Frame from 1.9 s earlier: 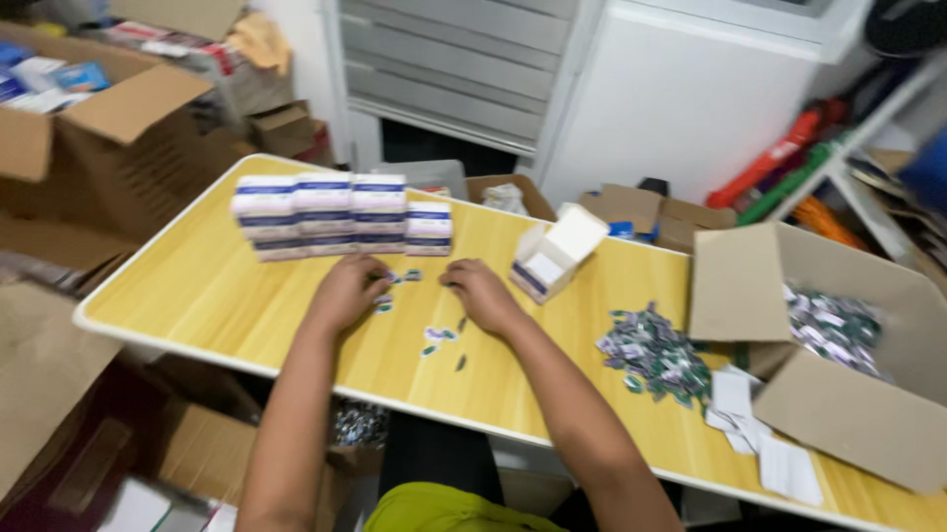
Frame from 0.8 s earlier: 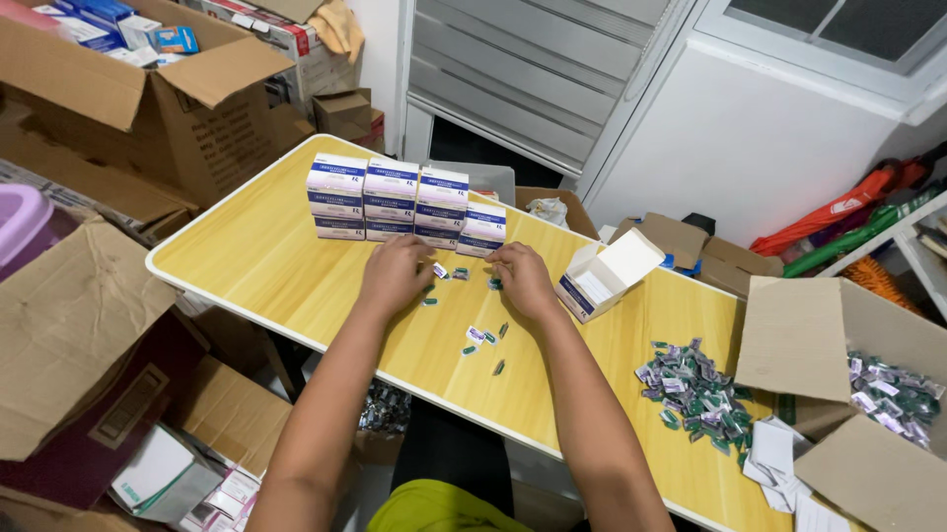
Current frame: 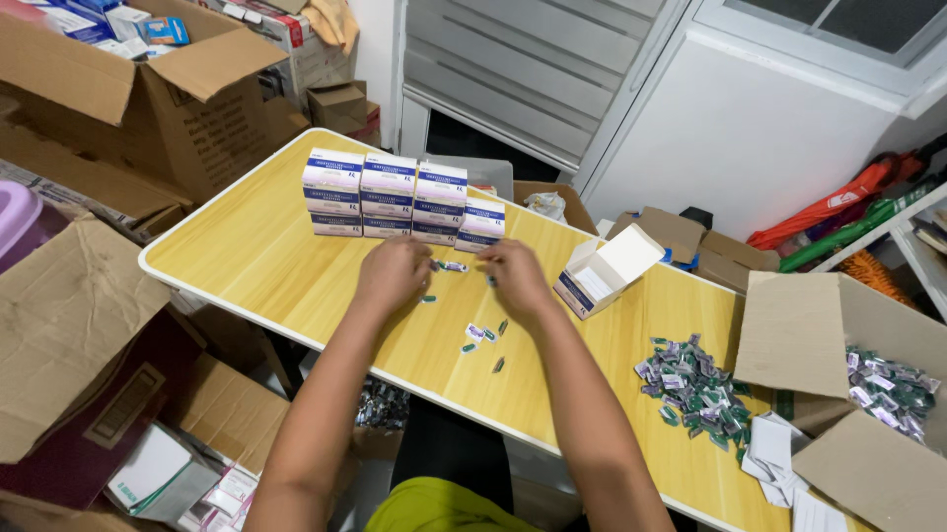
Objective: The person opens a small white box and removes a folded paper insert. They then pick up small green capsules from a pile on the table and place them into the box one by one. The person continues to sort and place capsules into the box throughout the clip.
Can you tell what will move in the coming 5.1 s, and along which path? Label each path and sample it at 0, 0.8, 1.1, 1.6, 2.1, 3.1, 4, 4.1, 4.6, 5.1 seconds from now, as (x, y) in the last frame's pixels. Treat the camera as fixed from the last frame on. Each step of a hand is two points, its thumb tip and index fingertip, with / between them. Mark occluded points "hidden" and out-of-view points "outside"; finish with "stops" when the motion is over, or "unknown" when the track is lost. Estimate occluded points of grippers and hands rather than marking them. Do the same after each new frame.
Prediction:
left hand: (423, 262)/(427, 263) (430, 301)/(423, 293) (445, 312)/(446, 302) (459, 336)/(458, 326) (448, 341)/(447, 336) (504, 343)/(508, 339) (411, 293)/(408, 290) (406, 291)/(400, 290) (418, 266)/(413, 260) (431, 267)/(425, 262)
right hand: (483, 265)/(480, 260) (486, 280)/(483, 268) (504, 314)/(499, 308) (507, 337)/(502, 325) (490, 337)/(490, 328) (546, 313)/(548, 306) (539, 316)/(537, 311) stops

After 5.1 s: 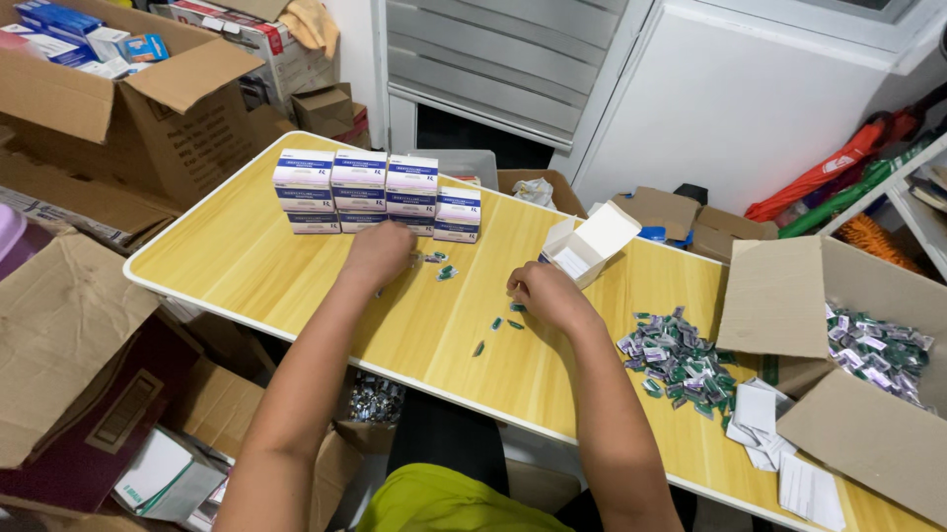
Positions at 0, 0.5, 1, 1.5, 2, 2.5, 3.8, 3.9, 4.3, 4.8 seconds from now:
green capsule packet: (479, 349) (479, 349) (479, 349) (479, 349) (479, 349) hidden (554, 365) (556, 369) (548, 358) (549, 355)
left hand: (410, 257)/(405, 253) (436, 258)/(432, 255) (458, 291)/(448, 288) (472, 364)/(481, 313) (482, 363)/(490, 319) (505, 352)/(515, 324) (552, 354)/(551, 351) (559, 357)/(551, 349) (556, 366)/(550, 353) (553, 362)/(552, 352)
right hand: (517, 297)/(516, 290) (520, 295)/(518, 288) (532, 287)/(525, 276) (520, 311)/(515, 298) (513, 334)/(502, 313) (548, 284)/(548, 273) (585, 379)/(581, 371) (632, 375)/(629, 367) (630, 391)/(633, 383) (687, 408)/(687, 393)

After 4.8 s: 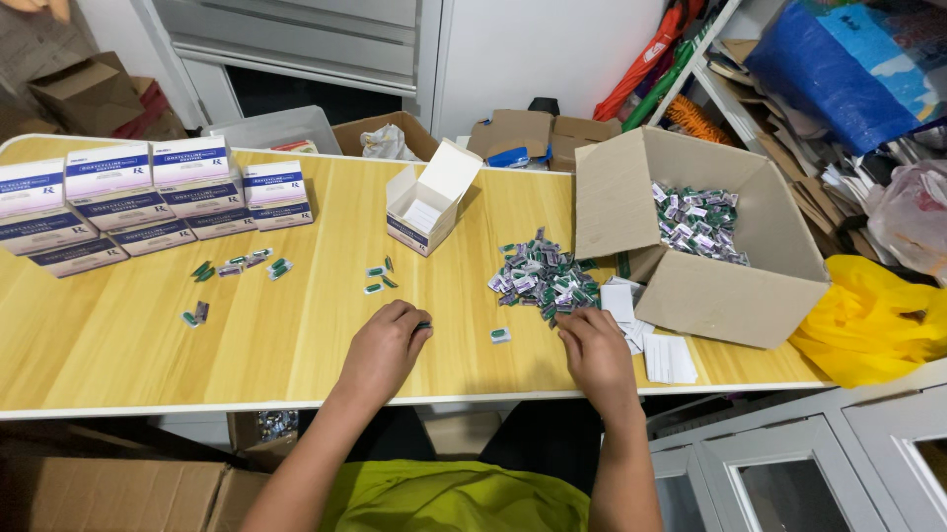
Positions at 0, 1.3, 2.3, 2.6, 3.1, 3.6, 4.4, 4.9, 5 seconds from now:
green capsule packet: (425, 325) (429, 332) (374, 294) (373, 302) hidden hidden hidden hidden hidden
green capsule packet: (500, 335) (446, 337) (449, 344) (422, 328) (377, 316) (377, 316) (377, 316) hidden hidden
left hand: (428, 331)/(426, 322) (433, 341)/(429, 329) (383, 306)/(376, 295) (361, 293)/(356, 287) (364, 306)/(362, 299) (369, 312)/(366, 303) (358, 306)/(357, 299) (415, 327)/(360, 263) (422, 323)/(363, 256)
right hand: (562, 334)/(559, 319) (454, 343)/(452, 329) (456, 346)/(456, 333) (426, 331)/(431, 323) (540, 295)/(539, 288) (511, 310)/(508, 301) (397, 298)/(398, 292) (546, 304)/(545, 291) (548, 308)/(546, 294)

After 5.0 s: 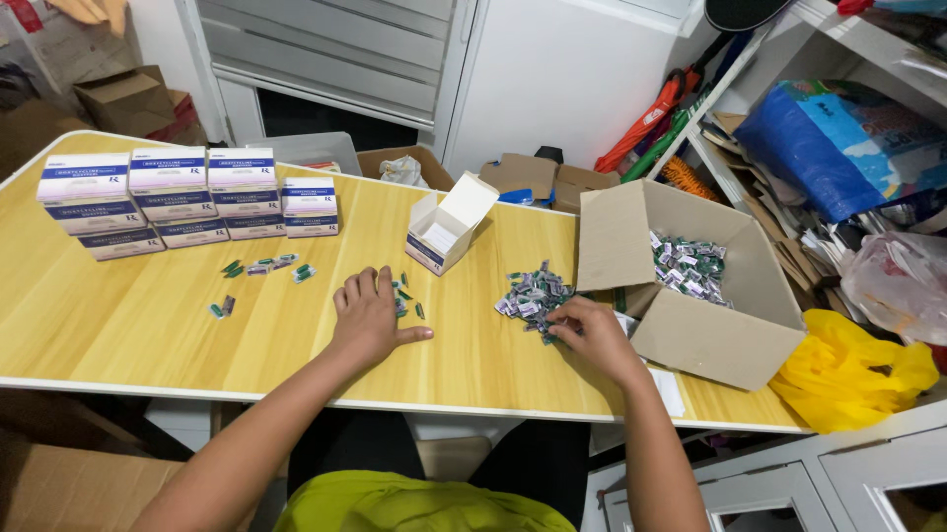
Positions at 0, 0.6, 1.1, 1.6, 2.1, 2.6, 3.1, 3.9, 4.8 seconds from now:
white-backed capsule packet: hidden hidden hidden (483, 293) (483, 293) (483, 293) (482, 297) (492, 318) (489, 353)
dark foil capsule packet: hidden hidden (502, 335) (498, 332) (498, 332) (484, 339) (438, 363) stops
green capsule packet: hidden hidden hidden hidden (535, 340) (501, 344) (467, 348) stops
left hand: (431, 337)/(382, 269) (403, 275)/(392, 267) (432, 300)/(422, 271) (478, 362)/(480, 356) (466, 371)/(467, 344) (409, 346)/(412, 336) (419, 339)/(410, 334) (427, 341)/(417, 335) (443, 344)/(438, 331)
right hand: (550, 332)/(550, 319) (551, 321)/(549, 311) (512, 328)/(513, 323) (514, 338)/(517, 331) (545, 342)/(543, 335) (490, 343)/(482, 337) (501, 312)/(481, 293) (492, 325)/(486, 315) (524, 360)/(519, 346)

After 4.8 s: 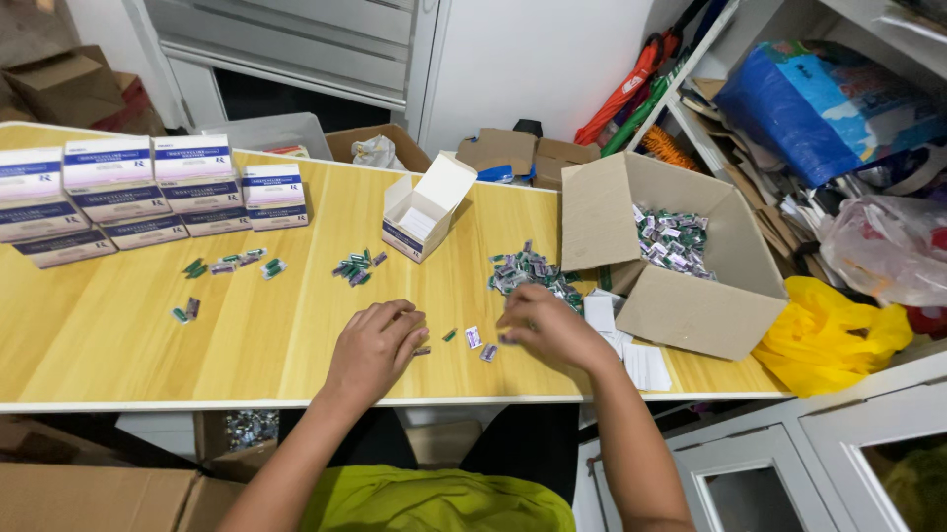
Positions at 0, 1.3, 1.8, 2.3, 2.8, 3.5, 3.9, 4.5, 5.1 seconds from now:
left hand: (424, 333)/(419, 319) (405, 324)/(408, 310) (401, 369)/(415, 322) (366, 343)/(363, 315) (341, 295)/(342, 284) (347, 275)/(344, 270) (338, 274)/(337, 273) (337, 287)/(330, 268) (350, 279)/(348, 265)
right hand: (508, 343)/(504, 330) (522, 352)/(521, 338) (520, 358)/(524, 341) (522, 350)/(522, 338) (530, 342)/(527, 336) (407, 289)/(399, 279) (374, 290)/(369, 282) (393, 289)/(392, 284) (390, 277)/(388, 269)

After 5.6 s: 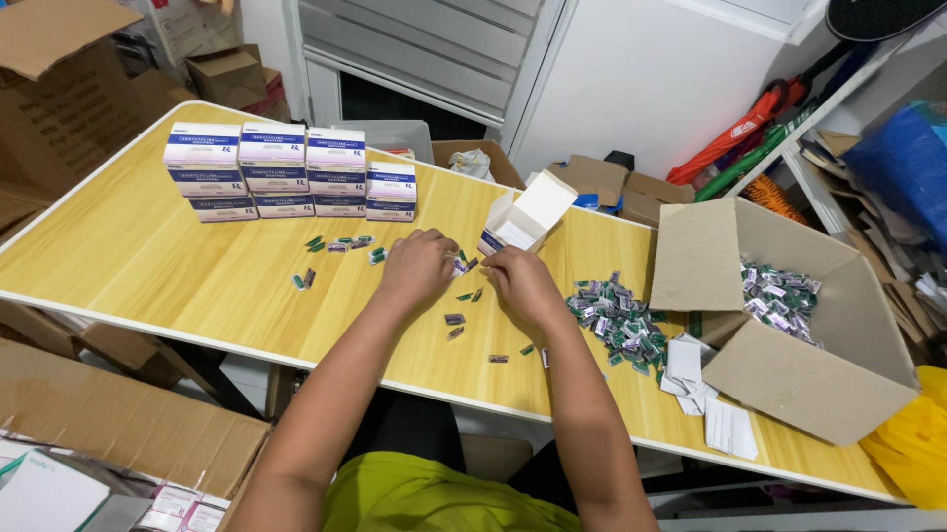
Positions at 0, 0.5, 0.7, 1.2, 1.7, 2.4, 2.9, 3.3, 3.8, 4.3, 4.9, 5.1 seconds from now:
white-backed capsule packet: (545, 358) (545, 358) (545, 358) (545, 358) (545, 358) (545, 358) (553, 350) (560, 344) (539, 342) stops
green capsule packet: (527, 349) (527, 349) (527, 349) (527, 349) (527, 349) (527, 349) (535, 342) (511, 336) (511, 336) hidden hidden hidden
left hand: (448, 260)/(453, 254) (435, 275)/(434, 261) (433, 272)/(432, 268) (433, 272)/(431, 267) (437, 265)/(436, 252) (470, 346)/(469, 338) (498, 358)/(495, 350) (500, 360)/(498, 348) (507, 363)/(504, 350) (534, 362)/(527, 349) stops
right hand: (487, 272)/(485, 264) (487, 273)/(477, 265) (474, 276)/(456, 261) (489, 272)/(465, 254) (490, 287)/(484, 276) (528, 277)/(523, 268) (536, 349)/(535, 339) (581, 350)/(571, 337) (582, 341)/(576, 324) (602, 370)/(600, 354) (662, 368)/(654, 353) (651, 367)/(643, 348)

